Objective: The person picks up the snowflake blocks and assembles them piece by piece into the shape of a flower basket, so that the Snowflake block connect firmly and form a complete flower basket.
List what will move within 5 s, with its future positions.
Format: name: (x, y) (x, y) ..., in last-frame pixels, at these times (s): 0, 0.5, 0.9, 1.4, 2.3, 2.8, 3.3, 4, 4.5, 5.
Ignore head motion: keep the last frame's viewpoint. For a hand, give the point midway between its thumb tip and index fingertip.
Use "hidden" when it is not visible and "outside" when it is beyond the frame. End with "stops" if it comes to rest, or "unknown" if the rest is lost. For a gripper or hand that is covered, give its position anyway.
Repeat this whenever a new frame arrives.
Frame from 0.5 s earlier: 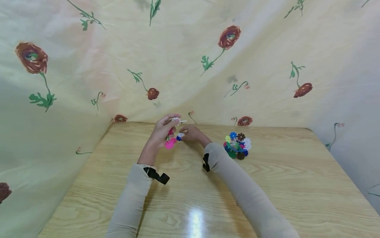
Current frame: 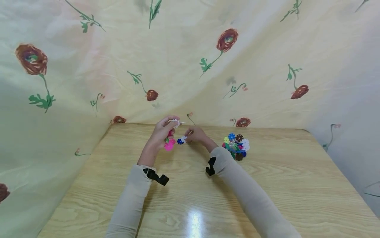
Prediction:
white snowflake block: (183, 139) (189, 135) (190, 125) (188, 126) (188, 127) (188, 126) (186, 124) (180, 120) stops
right hand: (191, 139) (195, 132) (199, 123) (197, 124) (195, 125) (196, 123) (196, 120) (187, 141) (186, 143) (190, 146)

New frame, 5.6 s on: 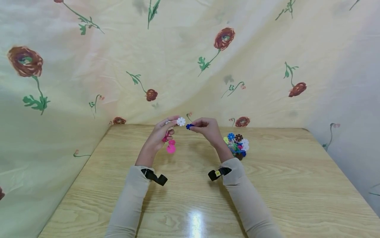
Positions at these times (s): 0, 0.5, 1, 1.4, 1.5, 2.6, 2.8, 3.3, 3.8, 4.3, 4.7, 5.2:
pink and white snowflake block chain: (167, 132) (168, 133) (169, 133) (169, 133) (169, 133) (165, 133) (161, 131) (159, 130) (158, 130) (159, 131) (164, 132) (166, 135)
white snowflake block: (181, 122) (181, 122) (183, 122) (182, 122) (182, 122) (176, 119) (170, 117) (168, 116) (167, 116) (169, 117) (174, 120) (178, 122)
blue snowflake block: (189, 126) (189, 124) (188, 124) (188, 124) (188, 124) (182, 120) (177, 118) (174, 116) (174, 116) (176, 118) (181, 120) (184, 123)
pink snowflake block: (172, 142) (172, 142) (172, 142) (172, 142) (172, 142) (172, 142) (172, 142) (172, 142) (172, 141) (175, 143) (183, 145) (192, 134)
left hand: (184, 119) (185, 119) (185, 120) (185, 120) (185, 120) (181, 118) (176, 115) (173, 114) (173, 114) (174, 115) (179, 118) (183, 120)
right hand: (197, 126) (196, 126) (196, 125) (196, 125) (196, 126) (190, 124) (186, 132) (178, 141) (177, 142) (182, 143) (190, 143) (198, 132)

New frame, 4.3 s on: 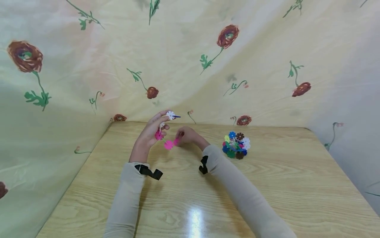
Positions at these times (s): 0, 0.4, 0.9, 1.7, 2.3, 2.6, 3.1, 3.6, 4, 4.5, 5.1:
pink and white snowflake block chain: (160, 129) (165, 131) (167, 133) (167, 131) (170, 131) (169, 129) (169, 128) (171, 125) (180, 117) (185, 110) (195, 102)
white snowflake block: (170, 115) (175, 118) (179, 121) (179, 119) (181, 118) (181, 117) (181, 116) (186, 116) (195, 109) (201, 105) (213, 100)
blue snowflake block: (177, 117) (182, 119) (186, 123) (186, 121) (187, 121) (187, 120) (187, 119) (190, 120) (199, 113) (204, 109) (216, 106)
pink snowflake block: (176, 142) (184, 144) (193, 133) (194, 124) (193, 121) (192, 120) (191, 121) (195, 122) (203, 117) (208, 113) (219, 111)
left hand: (176, 114) (180, 116) (184, 119) (184, 117) (186, 118) (186, 117) (183, 113) (179, 112) (186, 117) (190, 123) (198, 118)
right hand: (183, 142) (191, 142) (199, 131) (200, 122) (199, 120) (199, 119) (198, 121) (201, 121) (209, 116) (215, 112) (226, 110)

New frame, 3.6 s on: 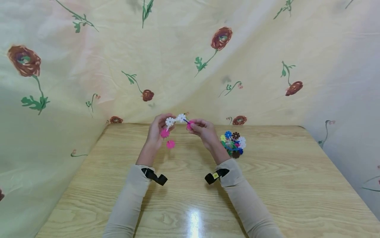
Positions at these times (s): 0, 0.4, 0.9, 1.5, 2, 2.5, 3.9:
pink and white snowflake block chain: (167, 128) (176, 119) (181, 112) (191, 105) (209, 115) (220, 127) (226, 129)
white snowflake block: (182, 118) (190, 111) (196, 106) (208, 102) (227, 110) (238, 121) (245, 127)
blue snowflake block: (186, 122) (195, 115) (200, 111) (211, 107) (230, 115) (241, 125) (246, 131)
pink snowflake block: (191, 126) (198, 120) (203, 116) (213, 113) (233, 120) (243, 129) (247, 135)
left hand: (175, 115) (182, 119) (186, 125) (194, 120) (216, 131) (225, 141) (228, 142)
right hand: (197, 123) (205, 117) (211, 114) (222, 112) (241, 119) (250, 128) (254, 134)

